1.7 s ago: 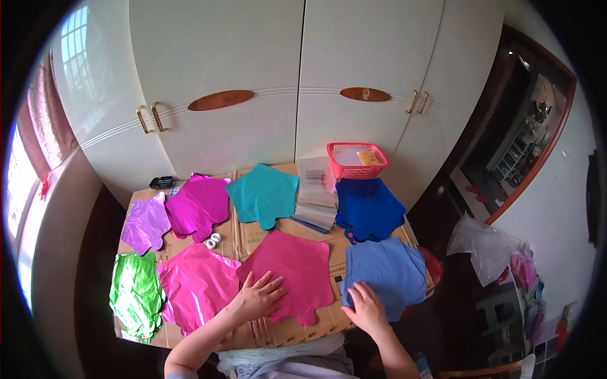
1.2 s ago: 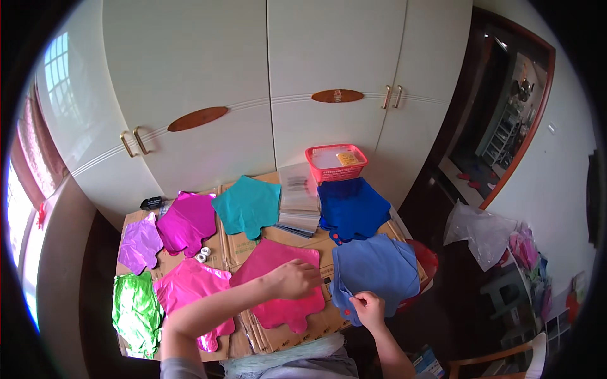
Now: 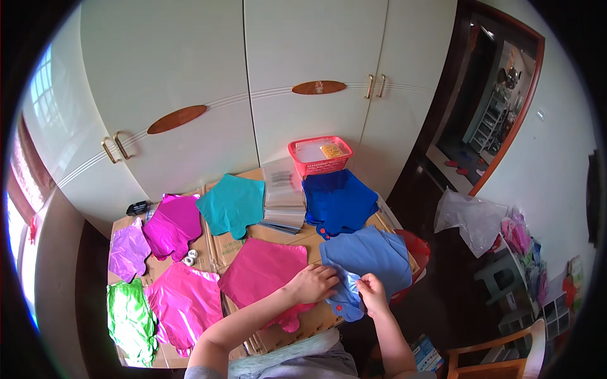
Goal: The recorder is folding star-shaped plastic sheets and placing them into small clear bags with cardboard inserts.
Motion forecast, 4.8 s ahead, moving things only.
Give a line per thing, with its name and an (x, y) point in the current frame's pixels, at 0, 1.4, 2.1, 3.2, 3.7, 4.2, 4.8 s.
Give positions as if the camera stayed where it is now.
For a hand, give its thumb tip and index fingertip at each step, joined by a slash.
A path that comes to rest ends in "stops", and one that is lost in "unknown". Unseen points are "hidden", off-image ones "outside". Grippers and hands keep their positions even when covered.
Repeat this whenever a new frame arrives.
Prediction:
stack of star-shaped foil sheets with light blue top: (370, 262) (346, 199) (343, 194) (269, 141) (240, 200) (231, 200) (233, 199)
left hand: (332, 295)/(336, 281) (338, 298)/(338, 273) (315, 223)/(313, 212) (275, 223)/(272, 219) (211, 231)/(210, 228) (219, 236)/(219, 232) (220, 236)/(217, 226)
right hand: (355, 281)/(358, 282) (317, 215)/(321, 214) (323, 207)/(327, 210) (253, 174)/(250, 172) (233, 225)/(229, 222) (229, 231)/(228, 226) (227, 226)/(231, 224)

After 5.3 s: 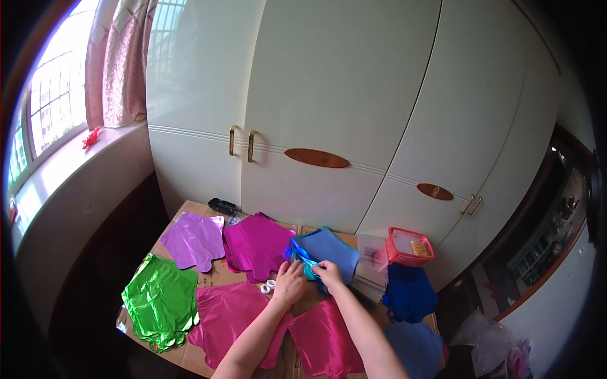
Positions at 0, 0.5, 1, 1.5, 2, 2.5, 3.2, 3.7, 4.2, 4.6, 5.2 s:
stack of star-shaped foil sheets with light blue top: (328, 252) (366, 234) (284, 218) (257, 240) (260, 240) (267, 231) (301, 176) (207, 234) (192, 237) (196, 237) (220, 196)
left hand: (304, 280)/(303, 275) (302, 281)/(304, 274) (261, 269)/(257, 267) (233, 269)/(232, 261) (245, 275)/(239, 263) (243, 261)/(244, 254) (241, 261)/(237, 245) (179, 272)/(173, 261) (180, 274)/(174, 262) (180, 274)/(178, 260) (186, 264)/(182, 257)
right hand: (310, 267)/(315, 267) (391, 227)/(398, 225) (265, 244)/(266, 244) (241, 263)/(243, 261) (243, 260)/(248, 259) (274, 236)/(273, 238) (271, 194)/(269, 189) (193, 259)/(193, 259) (184, 263)/(186, 261) (184, 259)/(188, 258) (233, 189)/(235, 188)

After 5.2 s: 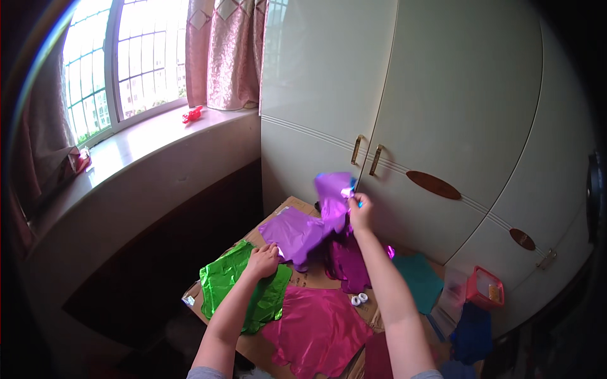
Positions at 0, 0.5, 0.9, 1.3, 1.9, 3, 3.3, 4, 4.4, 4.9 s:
stack of star-shaped foil sheets with light blue top: (335, 201) (296, 198) (246, 278) (243, 280) (247, 278) (304, 245) (447, 262) (398, 354) (384, 358) outside
left hand: (279, 257)/(276, 250) (260, 249)/(259, 243) (208, 298)/(208, 288) (210, 303)/(207, 295) (218, 308)/(217, 304) (234, 315)/(229, 293) (238, 312)/(232, 293) (360, 371)/(367, 364) outside outside
right hand: (349, 197)/(351, 197) (282, 235)/(283, 236) (227, 311)/(231, 312) (224, 311)/(227, 310) (224, 305)/(227, 301) (320, 249)/(321, 242) (455, 290)/(461, 284) outside (406, 341)/(420, 329) outside/(401, 368)

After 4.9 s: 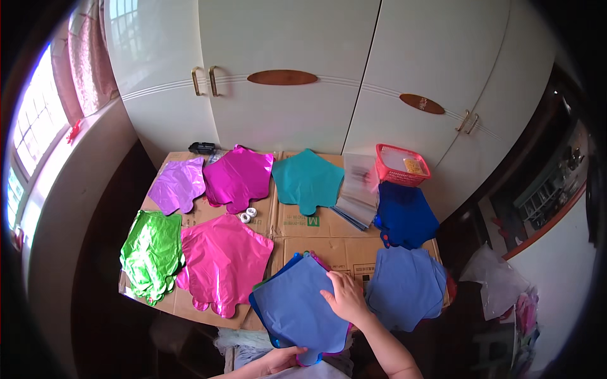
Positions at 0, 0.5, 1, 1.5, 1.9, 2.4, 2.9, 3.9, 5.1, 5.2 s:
stack of star-shaped foil sheets with light blue top: (302, 308) (301, 303) (317, 308) (305, 302) (304, 302) (305, 301) (305, 300) (317, 277) stops
left hand: (307, 350)/(312, 349) (307, 344)/(322, 348) (308, 349)/(309, 352) (303, 341)/(314, 349) (304, 341)/(314, 349) (297, 330)/(313, 342) (297, 328)/(313, 341) (318, 314)/(322, 320) (300, 303)/(304, 300) (292, 292)/(294, 289)
right hand: (322, 291)/(330, 273) (322, 287)/(329, 266) (320, 263)/(323, 249) (300, 240)/(311, 249) (302, 241)/(311, 247) (298, 244)/(309, 247) (305, 245)/(310, 245) (316, 226)/(323, 228) (308, 272)/(308, 257) (306, 273)/(303, 256)

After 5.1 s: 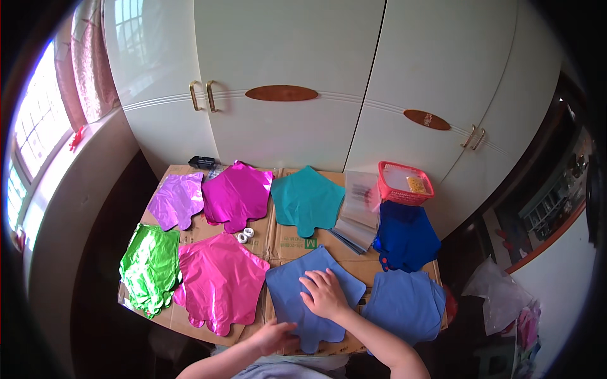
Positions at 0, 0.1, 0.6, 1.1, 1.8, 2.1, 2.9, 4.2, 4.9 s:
left hand: (294, 324)/(299, 320) (286, 313)/(288, 309) (289, 305)/(283, 297) (300, 308)/(298, 302) (293, 307)/(298, 290) (292, 313)/(301, 282) unknown
right hand: (303, 294)/(303, 279) (301, 294)/(298, 277) (298, 298)/(297, 275) (307, 294)/(306, 280) (309, 282)/(317, 279) (311, 282)/(317, 278) (316, 281)/(318, 277) (300, 327)/(305, 302) (300, 327)/(306, 301)

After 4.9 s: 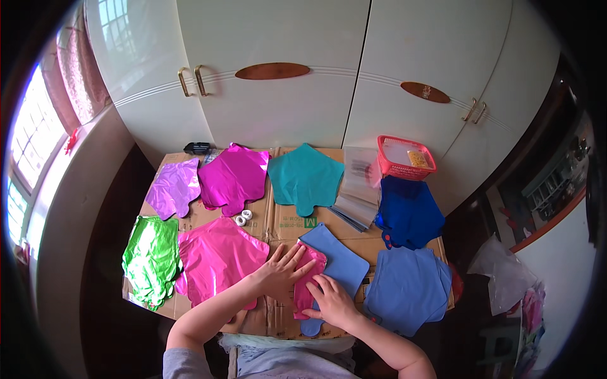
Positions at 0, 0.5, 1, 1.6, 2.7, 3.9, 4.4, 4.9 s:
stack of star-shaped foil sheets with light blue top: (327, 277) (327, 276) (328, 276) (328, 276) (326, 277) (314, 271) stops
left hand: (295, 309)/(313, 259) (295, 308)/(313, 258) (301, 285)/(307, 249) (308, 284)/(318, 260) (305, 300)/(316, 257) (303, 289)/(304, 268) (301, 262)/(297, 258) (300, 265)/(295, 260)
right hand: (304, 310)/(310, 283) (304, 311)/(297, 299) (307, 318)/(292, 310) (306, 324)/(291, 315) (346, 263)/(354, 255) (319, 297)/(323, 276) (319, 296)/(320, 279) (316, 298)/(316, 281)

